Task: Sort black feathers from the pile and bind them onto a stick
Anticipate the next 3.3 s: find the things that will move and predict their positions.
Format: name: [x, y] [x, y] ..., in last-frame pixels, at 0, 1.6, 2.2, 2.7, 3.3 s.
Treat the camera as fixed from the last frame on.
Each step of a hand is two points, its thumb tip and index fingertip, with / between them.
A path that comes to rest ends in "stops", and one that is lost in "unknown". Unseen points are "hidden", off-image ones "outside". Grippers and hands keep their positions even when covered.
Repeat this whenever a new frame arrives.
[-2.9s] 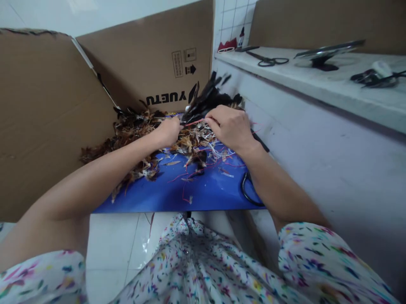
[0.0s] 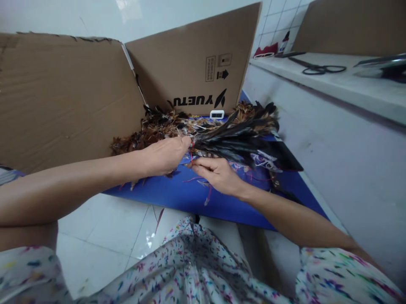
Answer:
stick with black feathers: [214, 141] [208, 144] [211, 173] [215, 145] [191, 135]
red string: [192, 158] [192, 167] [198, 160] [207, 166] [208, 187]
left hand: [183, 154]/[184, 152] [179, 154]/[179, 153] [185, 169]/[187, 169] [186, 159]/[185, 160] [185, 155]/[177, 159]
right hand: [192, 169]/[190, 176] [196, 176]/[195, 181] [197, 154]/[202, 160] [192, 162]/[193, 170] [214, 180]/[210, 174]

